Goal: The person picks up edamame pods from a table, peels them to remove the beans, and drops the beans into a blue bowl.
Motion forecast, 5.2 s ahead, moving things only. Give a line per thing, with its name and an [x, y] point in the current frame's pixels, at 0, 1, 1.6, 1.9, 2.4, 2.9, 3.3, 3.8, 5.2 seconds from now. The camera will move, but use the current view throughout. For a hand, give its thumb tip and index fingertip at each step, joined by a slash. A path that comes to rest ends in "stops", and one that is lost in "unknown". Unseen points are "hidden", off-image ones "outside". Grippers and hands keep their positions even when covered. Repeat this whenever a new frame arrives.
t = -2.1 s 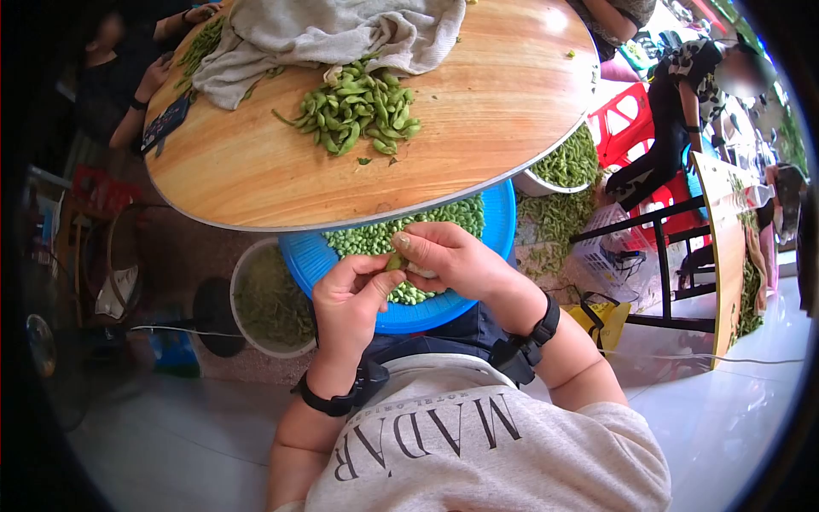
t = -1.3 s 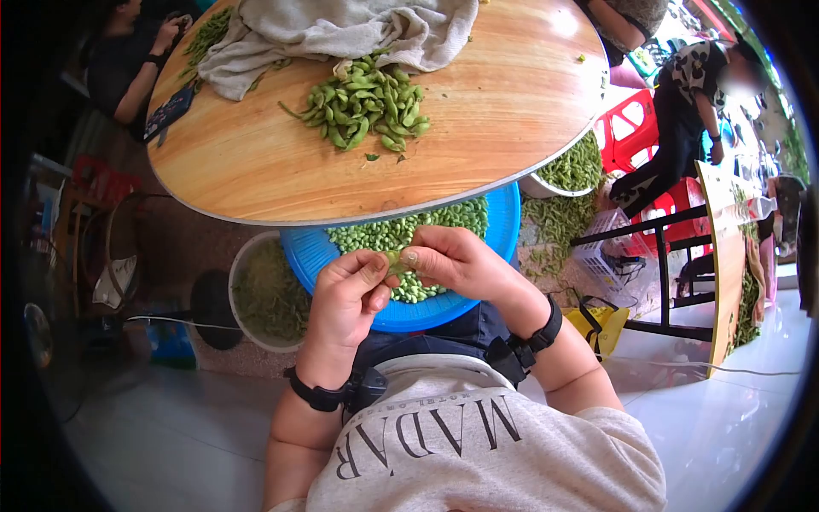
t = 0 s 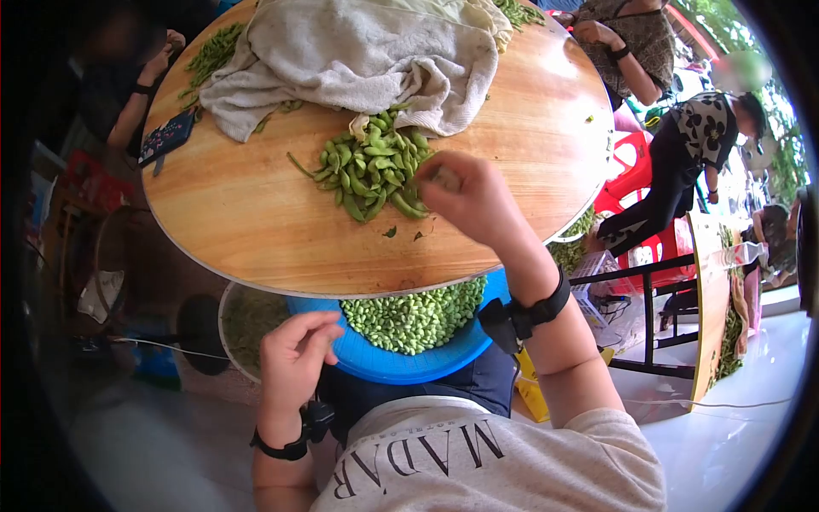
green edamame pod: [424, 180] [434, 313] [381, 329] [382, 328] [382, 326] hidden hidden hidden hidden
green edamame pod: [407, 207] [407, 207] [407, 207] [407, 207] [407, 207] [407, 207] [393, 231] [399, 280] [405, 337]
left hand: [329, 330]/[332, 317] [427, 323]/[430, 313] [376, 340]/[377, 335] [361, 328]/[366, 324] [371, 330]/[374, 331] [273, 340]/[261, 317] [383, 306]/[377, 283] [405, 292]/[398, 276] [397, 340]/[401, 346]
right hand: [426, 191]/[425, 184] [450, 296]/[435, 322] [383, 321]/[388, 340] [374, 317]/[370, 317] [376, 336]/[380, 323] [437, 293]/[437, 277] [408, 237]/[414, 225] [464, 244]/[442, 267] [415, 338]/[420, 331]

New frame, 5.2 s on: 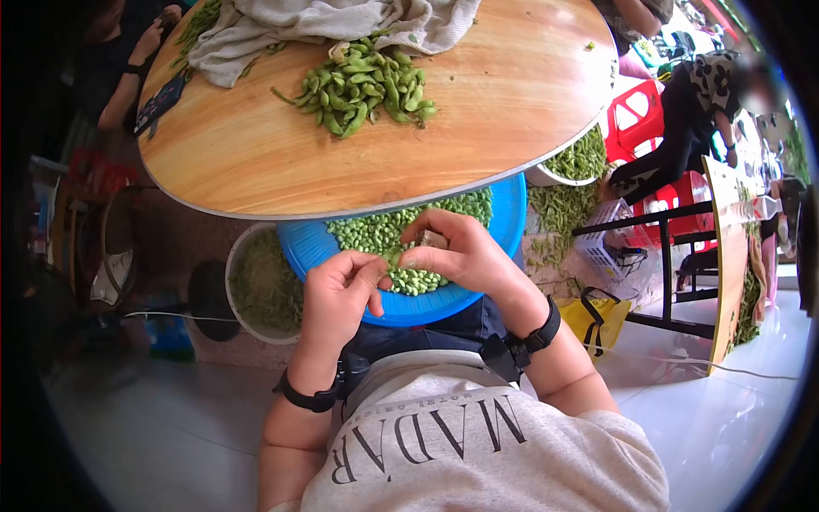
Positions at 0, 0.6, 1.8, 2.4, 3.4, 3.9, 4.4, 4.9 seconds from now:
green edamame pod: [393, 260] [390, 269] [390, 268] [347, 254] hidden hidden hidden hidden
green edamame pod: hidden hidden hidden hidden [377, 179] [397, 229] [385, 242] [386, 259]
left hand: [380, 259]/[387, 267] [381, 282]/[373, 258] [387, 267]/[377, 263] [333, 261]/[340, 251] [388, 195]/[382, 171] [398, 242]/[391, 229] [391, 255]/[389, 248] [369, 257]/[377, 259]
right hand: [399, 255]/[408, 250] [417, 263]/[410, 252] [399, 274]/[398, 261] [427, 208]/[427, 203] [383, 181]/[390, 188] [413, 200]/[405, 242] [393, 230]/[401, 256] [393, 267]/[408, 246]

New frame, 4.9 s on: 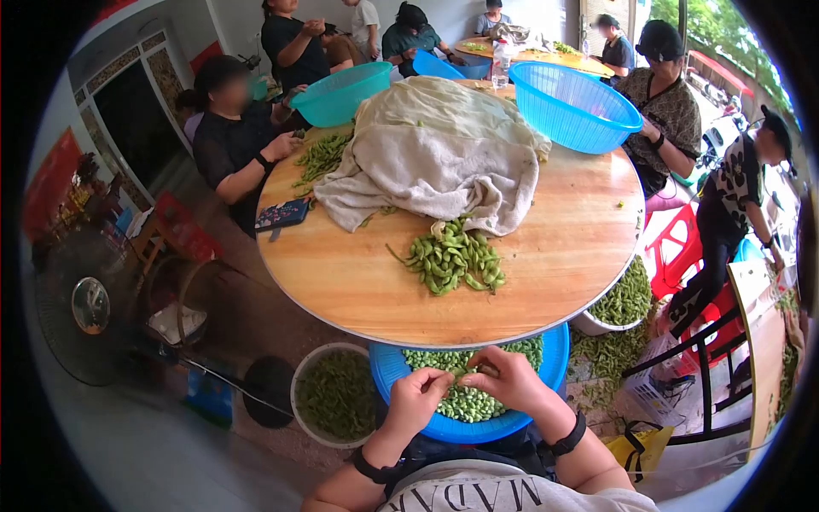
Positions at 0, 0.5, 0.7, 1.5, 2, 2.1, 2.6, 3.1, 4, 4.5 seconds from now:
green edamame pod: hidden hidden hidden [498, 263] [466, 335] [455, 338] [464, 363] [463, 374] [472, 375] [469, 390]
left hand: [447, 375]/[451, 378] [455, 396]/[459, 398] [456, 391]/[457, 393] [379, 374]/[380, 367] [472, 343]/[472, 323] [463, 348]/[461, 327] [464, 374]/[465, 356] [457, 366]/[466, 366] [469, 378]/[471, 379] [468, 397]/[470, 394]
right hand: [463, 380]/[475, 370] [474, 395]/[473, 387] [476, 388]/[480, 374] [499, 259]/[511, 268] [479, 333]/[475, 349] [482, 336]/[473, 352] [469, 348]/[465, 370] [462, 358]/[468, 373] [479, 366]/[477, 382] [475, 387]/[478, 391]

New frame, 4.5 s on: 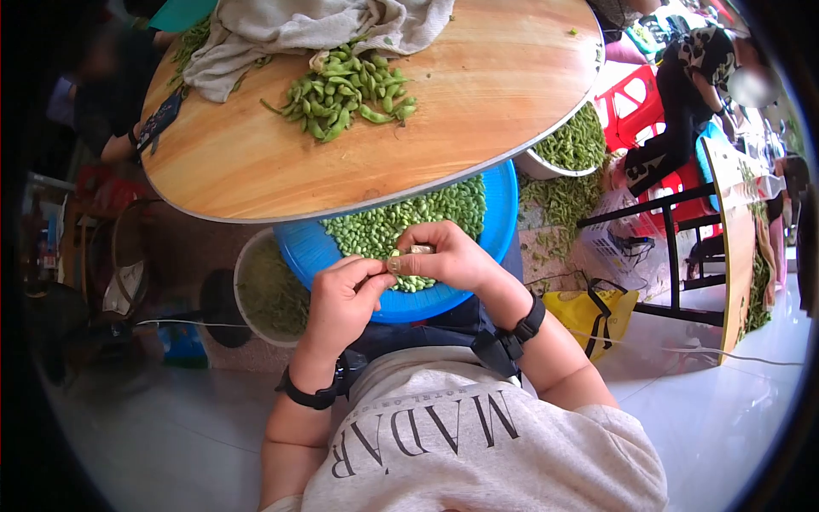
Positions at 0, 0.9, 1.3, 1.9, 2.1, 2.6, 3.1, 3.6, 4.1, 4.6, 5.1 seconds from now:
green edamame pod: [388, 266] [386, 253] [373, 274] hidden hidden hidden hidden hidden hidden hidden hidden
green edamame pod: hidden hidden hidden [390, 93] [388, 89] [370, 179] [396, 235] [393, 247] [379, 238] [382, 236] [384, 258]
left hand: [388, 276]/[390, 271] [376, 256]/[380, 257] [365, 266]/[373, 272] [272, 271]/[266, 259] [281, 244]/[278, 229] [357, 199]/[351, 170] [394, 253]/[387, 237] [385, 259]/[384, 248] [375, 249]/[376, 237] [377, 244]/[378, 236] [378, 246]/[385, 251]
right hand: [395, 261]/[402, 265] [396, 256]/[399, 259] [381, 274]/[385, 262] [383, 97]/[403, 95] [393, 97]/[405, 92] [388, 181]/[383, 171] [419, 199]/[412, 226] [399, 221]/[398, 258] [380, 216]/[390, 250] [384, 215]/[391, 245] [390, 253]/[402, 252]

